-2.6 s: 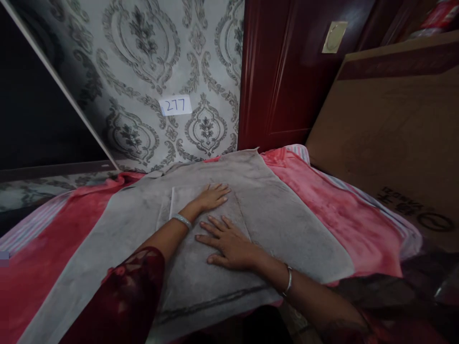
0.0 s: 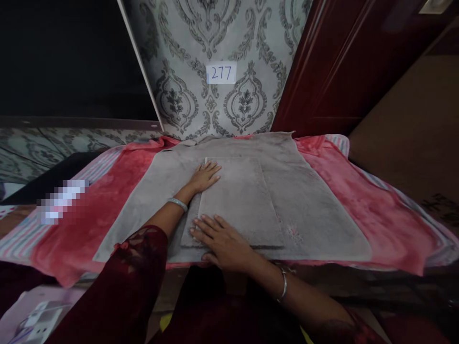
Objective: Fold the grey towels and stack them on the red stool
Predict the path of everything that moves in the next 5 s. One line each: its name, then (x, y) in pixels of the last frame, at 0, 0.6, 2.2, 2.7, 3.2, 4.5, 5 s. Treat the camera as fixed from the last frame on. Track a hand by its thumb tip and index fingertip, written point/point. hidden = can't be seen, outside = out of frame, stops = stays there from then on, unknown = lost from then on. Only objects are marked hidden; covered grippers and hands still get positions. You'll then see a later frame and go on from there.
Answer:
folded grey towel: (235, 198) (235, 198) (232, 197) (229, 210) stops
left hand: (218, 177)/(220, 167) (193, 225)/(195, 218) (181, 187)/(177, 185) (192, 190)/(187, 187) (187, 185)/(182, 180) (211, 191)/(208, 178) (211, 217)/(212, 200)
right hand: (201, 261)/(190, 232) (218, 252)/(209, 224) (281, 167)/(276, 170) (267, 189)/(266, 188) (270, 188)/(270, 185) (255, 187)/(259, 175) (239, 218)/(241, 199)

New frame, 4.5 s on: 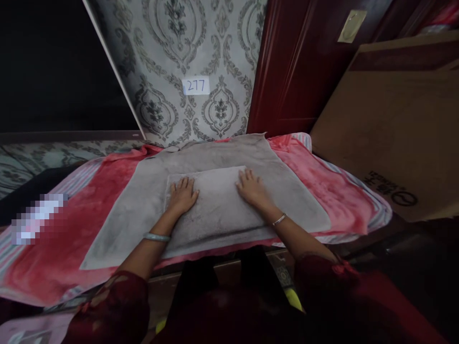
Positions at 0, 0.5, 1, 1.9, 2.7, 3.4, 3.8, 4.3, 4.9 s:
left hand: (196, 190)/(193, 179) (198, 213)/(198, 199) (199, 214)/(199, 200) (196, 234)/(197, 215) (184, 245)/(194, 232) (187, 222)/(181, 207) (174, 211)/(165, 200) (165, 210)/(164, 198) (167, 218)/(174, 202)
right hand: (236, 183)/(239, 172) (223, 211)/(224, 195) (255, 209)/(251, 197) (170, 203)/(165, 192) (173, 188)/(173, 178) (230, 189)/(229, 179) (262, 193)/(262, 188) (252, 227)/(247, 207) (268, 211)/(257, 198)

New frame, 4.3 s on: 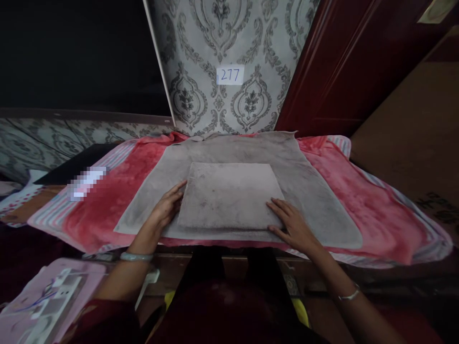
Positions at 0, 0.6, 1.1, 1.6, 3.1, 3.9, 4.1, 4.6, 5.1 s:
folded grey towel: (232, 194) (232, 193) (243, 152) (233, 186) stops
left hand: (187, 193)/(186, 182) (187, 201)/(195, 187) (184, 138)/(182, 140) (199, 172)/(194, 175) (220, 185)/(219, 174) (220, 193)/(219, 182) (220, 194)/(220, 182) (205, 211)/(200, 195) (203, 169)/(201, 160)
right hand: (269, 226)/(266, 205) (288, 213)/(277, 198) (320, 138)/(313, 139) (269, 178)/(269, 174) (233, 186)/(234, 174) (277, 202)/(277, 190) (249, 207)/(249, 190) (261, 220)/(259, 203) (239, 171)/(239, 160)

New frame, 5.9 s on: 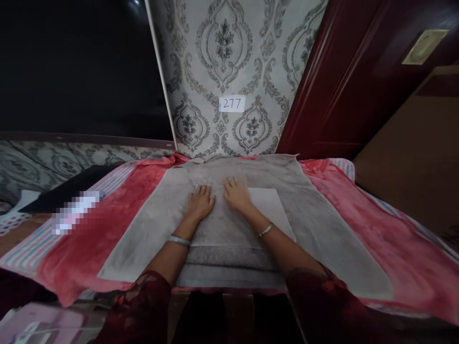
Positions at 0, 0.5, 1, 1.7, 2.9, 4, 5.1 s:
folded grey towel: (235, 221) (235, 221) (235, 221) (235, 221) (240, 220) (243, 230) (239, 233)
left hand: (213, 197)/(211, 188) (213, 197)/(213, 189) (215, 201)/(214, 190) (181, 257)/(197, 231) (177, 240)/(194, 225) (205, 192)/(199, 190) (199, 197)/(194, 191)
right hand: (225, 192)/(222, 183) (238, 196)/(241, 188) (277, 213)/(274, 201) (307, 256)/(288, 231) (301, 246)/(285, 231) (279, 201)/(280, 197) (246, 201)/(247, 193)

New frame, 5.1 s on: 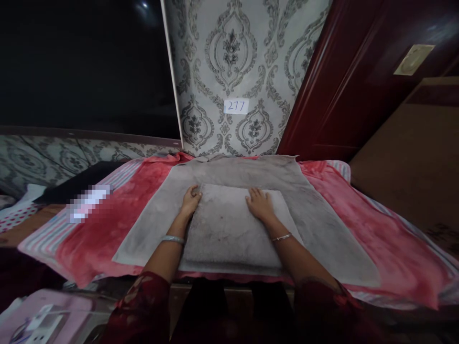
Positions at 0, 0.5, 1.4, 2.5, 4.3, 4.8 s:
folded grey towel: (241, 224) (241, 224) (241, 224) (241, 224) (249, 213) (242, 221)
left hand: (203, 192)/(198, 186) (206, 194)/(200, 185) (202, 217)/(198, 206) (201, 221)/(196, 206) (202, 191)/(197, 178) (205, 202)/(203, 193)
right hand: (247, 197)/(249, 189) (256, 205)/(258, 194) (292, 240)/(288, 224) (262, 269)/(260, 243) (291, 201)/(291, 206) (280, 216)/(282, 221)

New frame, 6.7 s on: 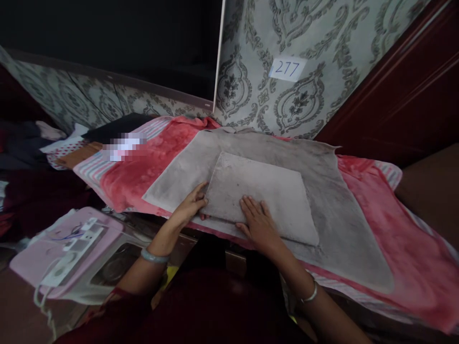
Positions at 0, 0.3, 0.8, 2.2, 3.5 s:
left hand: (211, 201)/(208, 182) (217, 189)/(206, 174) (211, 188)/(210, 175) (210, 197)/(207, 182) (230, 199)/(222, 190)
right hand: (236, 222)/(238, 201) (223, 206)/(222, 188) (274, 210)/(277, 196) (219, 214)/(219, 193) (284, 232)/(285, 213)

